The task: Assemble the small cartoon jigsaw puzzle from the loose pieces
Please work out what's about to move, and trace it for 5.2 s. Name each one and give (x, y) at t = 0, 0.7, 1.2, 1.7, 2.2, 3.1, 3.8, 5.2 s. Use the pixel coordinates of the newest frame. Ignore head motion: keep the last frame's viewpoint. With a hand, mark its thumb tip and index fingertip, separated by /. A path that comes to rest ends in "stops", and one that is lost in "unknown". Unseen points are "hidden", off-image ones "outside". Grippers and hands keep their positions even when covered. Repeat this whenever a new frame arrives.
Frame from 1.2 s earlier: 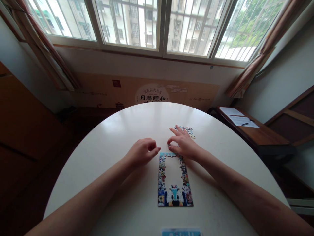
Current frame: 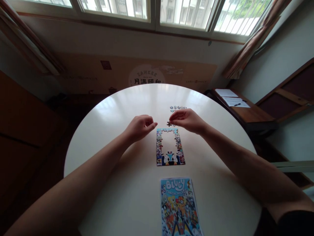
light blue jigsaw piece: (169, 123) (175, 136) (172, 133) (172, 136) (172, 131) stops
left hand: (157, 124)/(151, 129) (172, 139)/(172, 136) (170, 136)/(169, 135) (170, 138)/(170, 137) (160, 130)/(161, 128) (160, 133)/(162, 131) stops
right hand: (169, 124)/(170, 123) (175, 135)/(175, 134) (178, 133)/(176, 132) (176, 139)/(173, 139) (175, 132)/(172, 133) (174, 133)/(170, 134) (180, 131)/(173, 132) (177, 136)/(169, 134)

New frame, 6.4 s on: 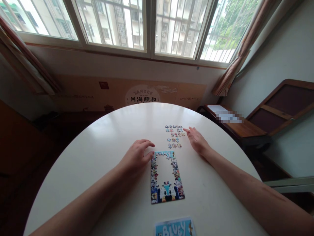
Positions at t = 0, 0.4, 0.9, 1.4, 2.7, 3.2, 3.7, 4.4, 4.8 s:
blue and white jigsaw piece: (182, 130) (183, 132) (194, 134) (197, 137) (188, 152) (177, 170) (174, 166) (166, 155) (167, 155)
left hand: (153, 152)/(154, 149) (151, 151)/(153, 149) (152, 153)/(155, 150) (153, 152)/(155, 150) (157, 152)/(158, 151) (172, 168)/(176, 164) (171, 168)/(173, 167) (162, 157)/(162, 156) (162, 157)/(162, 156)
right hand: (187, 132)/(183, 129) (188, 128)/(183, 131) (196, 134)/(198, 134) (199, 138)/(198, 137) (192, 155)/(192, 149) (181, 174)/(182, 162) (179, 173)/(179, 161) (176, 153)/(171, 154) (173, 158)/(168, 158)

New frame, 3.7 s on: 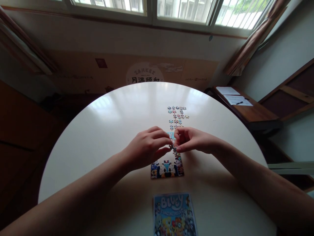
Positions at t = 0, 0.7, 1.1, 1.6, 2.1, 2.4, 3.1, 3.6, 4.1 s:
blue and white jigsaw piece: (173, 146) (165, 137) (166, 137) (164, 137) stops
left hand: (170, 149)/(172, 147) (162, 138)/(162, 137) (162, 138)/(162, 137) (160, 138)/(162, 139) (160, 138)/(161, 139) (160, 137)/(161, 139) (159, 139)/(162, 140) (153, 136)/(160, 137) (158, 142)/(161, 140)
right hand: (178, 153)/(179, 142) (176, 134)/(172, 135) (173, 138)/(168, 139) (171, 140)/(167, 140) (172, 142)/(167, 142) stops

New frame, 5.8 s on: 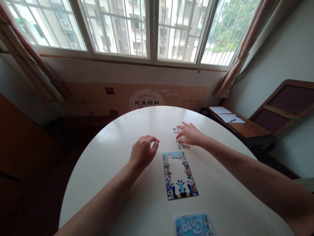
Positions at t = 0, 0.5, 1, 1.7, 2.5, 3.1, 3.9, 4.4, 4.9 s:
pale blue jigsaw piece: (178, 140) (177, 139) (175, 139) (173, 152) (170, 153) (169, 158) (169, 158) stops
left hand: (157, 141)/(158, 144) (158, 142)/(159, 145) (157, 142)/(159, 144) (171, 154)/(171, 158) (165, 150)/(165, 153) (164, 157)/(167, 157) (164, 157)/(166, 156) (166, 160)/(172, 159) (166, 158)/(171, 159)
right hand: (179, 142)/(177, 140) (180, 142)/(178, 141) (177, 142)/(179, 140) (173, 150)/(175, 150) (174, 155)/(171, 156) (174, 159)/(170, 162) (179, 151)/(174, 153) (177, 157)/(175, 161) (177, 156)/(176, 161)

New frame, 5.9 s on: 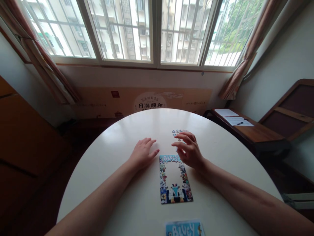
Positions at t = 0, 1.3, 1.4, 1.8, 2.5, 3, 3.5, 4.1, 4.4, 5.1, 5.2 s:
blue patterned jigsaw piece: hidden hidden hidden hidden (186, 143) (186, 142) (191, 143) (196, 145) (198, 147) (201, 150) (201, 152)
left hand: (157, 150)/(155, 141) (169, 154)/(163, 142) (170, 155)/(163, 142) (166, 154)/(161, 143) (158, 152)/(159, 145) (158, 153)/(159, 147) stops
right hand: (179, 147)/(173, 147) (183, 158)/(177, 161) (183, 158)/(177, 162) (180, 158)/(176, 162) (201, 141)/(192, 139) (194, 146)/(186, 143) (195, 145)/(189, 145) (198, 146)/(196, 147) (202, 148)/(199, 149) (205, 152)/(202, 151) (205, 153)/(203, 153)

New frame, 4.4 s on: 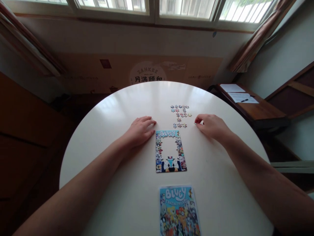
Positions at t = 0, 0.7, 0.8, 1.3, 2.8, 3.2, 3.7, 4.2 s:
blue patterned jigsaw piece: (195, 123) (198, 127) (198, 128) (197, 128) (169, 133) (164, 137) (163, 139) (162, 139)
left hand: (154, 130)/(155, 124) (155, 130)/(156, 124) (154, 130)/(156, 124) (153, 130)/(155, 124) (165, 138)/(166, 136) (163, 140)/(163, 138) (161, 141)/(162, 138) (160, 138)/(160, 138)
right hand: (199, 125)/(196, 125) (202, 128)/(199, 128) (201, 129)/(199, 129) (200, 135)/(201, 134) (174, 138)/(172, 136) (173, 140)/(167, 138) (171, 143)/(165, 141) (170, 143)/(164, 141)

